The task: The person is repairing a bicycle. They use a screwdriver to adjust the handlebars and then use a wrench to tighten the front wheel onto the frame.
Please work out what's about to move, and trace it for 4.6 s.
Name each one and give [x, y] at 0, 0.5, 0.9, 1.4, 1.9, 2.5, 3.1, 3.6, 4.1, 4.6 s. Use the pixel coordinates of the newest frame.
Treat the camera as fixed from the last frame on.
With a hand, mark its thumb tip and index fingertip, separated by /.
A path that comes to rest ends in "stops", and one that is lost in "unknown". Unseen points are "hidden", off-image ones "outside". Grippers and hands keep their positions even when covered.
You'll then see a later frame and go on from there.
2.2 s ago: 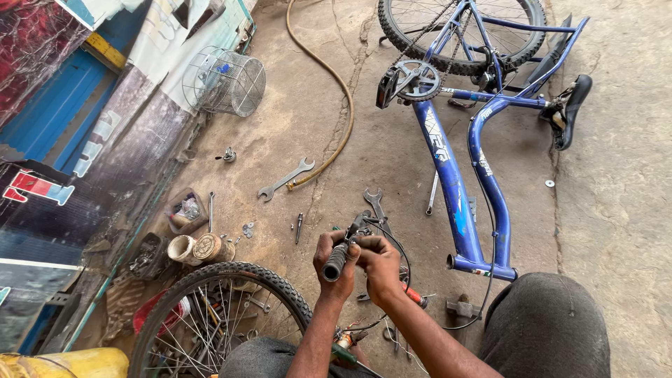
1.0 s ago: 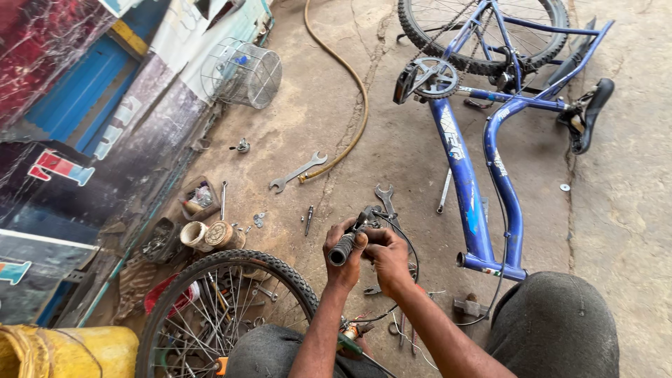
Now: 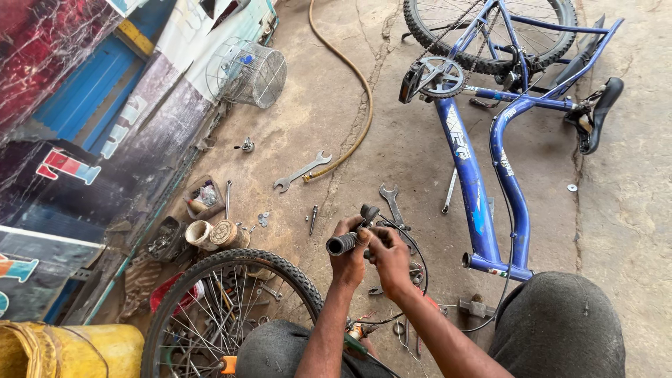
black handlebar with orange stem: [359, 242] [373, 242] [378, 238] [384, 243] [382, 254] [388, 255] [401, 243] [403, 242] [406, 242] [408, 240]
black brake lever with cable: [369, 214] [377, 209] [379, 209] [371, 227] [367, 260] [377, 259] [398, 254] hidden hidden hidden
left hand: [364, 232]/[360, 220] [379, 231]/[371, 216] [391, 234]/[374, 211] [373, 242]/[372, 244] [370, 268]/[371, 272] [373, 257]/[379, 269] [391, 246]/[396, 255] [391, 236]/[396, 248] [398, 244]/[403, 246] [398, 236]/[399, 250]
right hand: [368, 232]/[369, 229] [376, 229]/[373, 228] [385, 230]/[378, 227] [387, 235]/[383, 238] [389, 264]/[388, 259] [390, 270]/[387, 259] [411, 258]/[409, 248] [412, 249]/[408, 240] stops

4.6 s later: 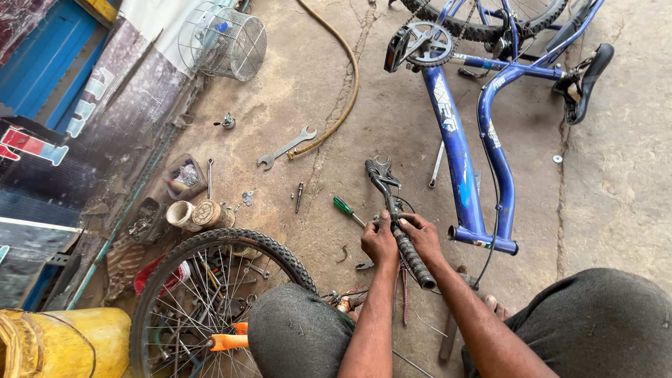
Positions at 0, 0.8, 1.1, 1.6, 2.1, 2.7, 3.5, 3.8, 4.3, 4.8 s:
black brake lever with cable: hidden hidden [402, 206] [409, 209] [406, 208] [408, 209] [407, 212] [408, 211] [402, 220] [396, 218]
left hand: [385, 212]/[386, 226] [387, 209]/[385, 219] [390, 211]/[386, 217] [395, 204]/[391, 215] [394, 204]/[390, 215] [396, 204]/[389, 218] [394, 211]/[390, 223] [400, 213]/[393, 215] [410, 215]/[391, 220] [404, 212]/[384, 191]
right hand: [401, 221]/[397, 217] [404, 224]/[405, 214] [407, 222]/[404, 219] [403, 220]/[400, 221] [401, 219]/[399, 223] [405, 219]/[402, 218] [407, 215]/[402, 219] [406, 216]/[402, 220] [404, 217]/[394, 227] [398, 234]/[398, 235]

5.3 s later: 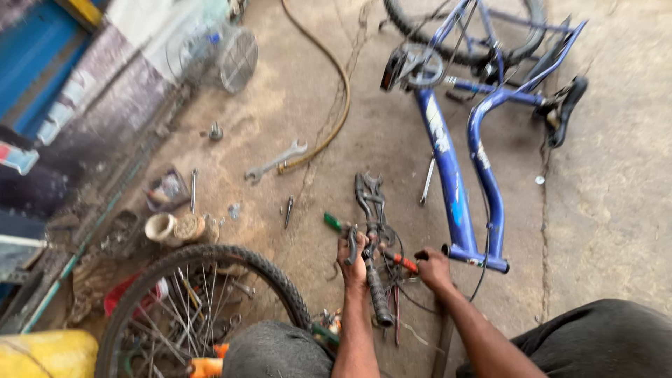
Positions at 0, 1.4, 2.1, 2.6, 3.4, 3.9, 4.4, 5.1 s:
green-handled screwdriver: [335, 224] [335, 224] [345, 275] [442, 277] [399, 265] [398, 258] [425, 252] [391, 266]
left hand: [360, 232]/[354, 223] [366, 238]/[357, 238] [376, 247]/[372, 251] [363, 251]/[366, 253] [377, 229]/[356, 215] [362, 236]/[352, 225] [364, 238]/[358, 228] [354, 235]/[349, 227]
right hand: [417, 259]/[417, 252] [365, 254]/[354, 257] [382, 278]/[383, 282] [461, 246]/[451, 254] [411, 274]/[406, 265] [410, 264]/[403, 261] [409, 261]/[407, 261] [398, 270]/[397, 270]

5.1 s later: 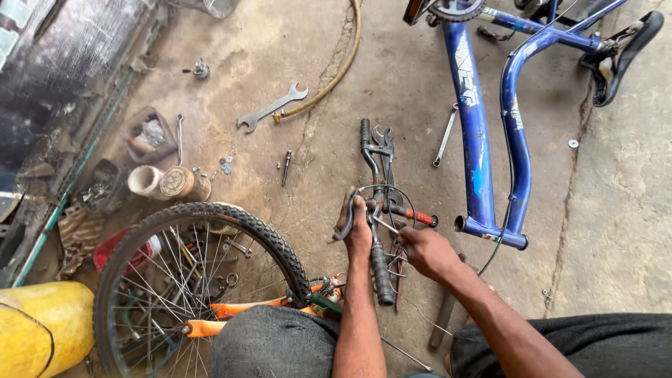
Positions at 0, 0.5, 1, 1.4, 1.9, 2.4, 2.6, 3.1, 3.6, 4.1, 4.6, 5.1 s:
black handlebar with orange stem: [377, 202] [379, 197] [380, 198] [379, 199] [377, 209] [371, 205] [375, 205] [376, 205] [379, 201] [393, 202] [398, 204] [376, 199]
black brake lever with cable: [349, 213] [356, 207] [346, 213] [351, 210] [351, 217] [335, 234] [336, 238] [349, 231] [350, 231] [351, 230] [447, 202] [519, 157]
green-handled screwdriver: [396, 231] [424, 228] [394, 234] [402, 264] [413, 303] [395, 298] [395, 297] [395, 289] [399, 284] [425, 267] [417, 272] [469, 235]
left hand: [358, 197]/[352, 186] [367, 193]/[360, 181] [353, 189]/[359, 183] [364, 189]/[373, 193] [364, 206]/[360, 204] [356, 214]/[367, 222] [359, 217]/[373, 225] [361, 226]/[359, 231] [367, 224]/[371, 228] [366, 214]/[346, 195] [399, 209]/[406, 195] [385, 214]/[380, 220]
right hand: [402, 235]/[402, 234] [405, 225]/[408, 231] [393, 237]/[393, 244] [389, 248]/[381, 248] [400, 258]/[394, 263] [377, 269]/[376, 263] [377, 264]/[376, 250] [382, 264]/[380, 252] [387, 262]/[387, 249] [419, 234]/[414, 218] [423, 237]/[414, 250] [481, 211]/[479, 206]

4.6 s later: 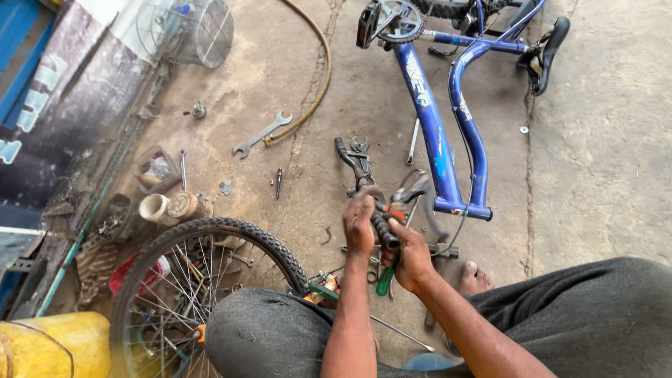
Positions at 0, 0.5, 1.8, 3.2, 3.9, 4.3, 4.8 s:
black handlebar with orange stem: [369, 194] [358, 203] [383, 184] [291, 212] [291, 207] [308, 214] [326, 200]
black brake lever with cable: [412, 189] [469, 144] [470, 155] stops
green-handled screwdriver: [396, 257] [439, 219] [410, 234] [410, 234] [410, 234] hidden hidden
steel pliers: hidden hidden [362, 256] [368, 260] [428, 276] [380, 210] [373, 214]
left hand: [369, 197]/[374, 187] [367, 215]/[364, 222] [355, 205]/[339, 186] [268, 158]/[265, 156] [262, 160]/[274, 164] [295, 183]/[288, 166] [317, 179]/[313, 165]
right hand: [394, 222]/[388, 234] [442, 193]/[441, 190] [430, 155]/[423, 148] [377, 271]/[372, 253] [442, 276]/[436, 271] [384, 242]/[383, 242] [377, 240]/[364, 221]

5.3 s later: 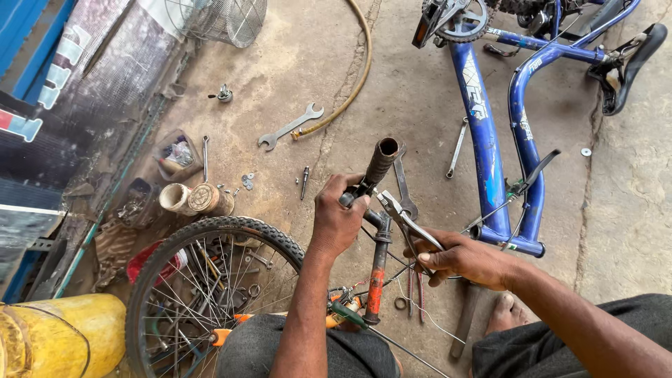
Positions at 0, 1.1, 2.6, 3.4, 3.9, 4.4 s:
steel pliers: [406, 224] [413, 211] [401, 224] [408, 224] [406, 225] [411, 217]
right hand: [418, 255]/[403, 242] [420, 242]/[415, 211] [411, 253]/[400, 236] [410, 254]/[401, 237] [413, 248]/[396, 233] [418, 235]/[415, 211]

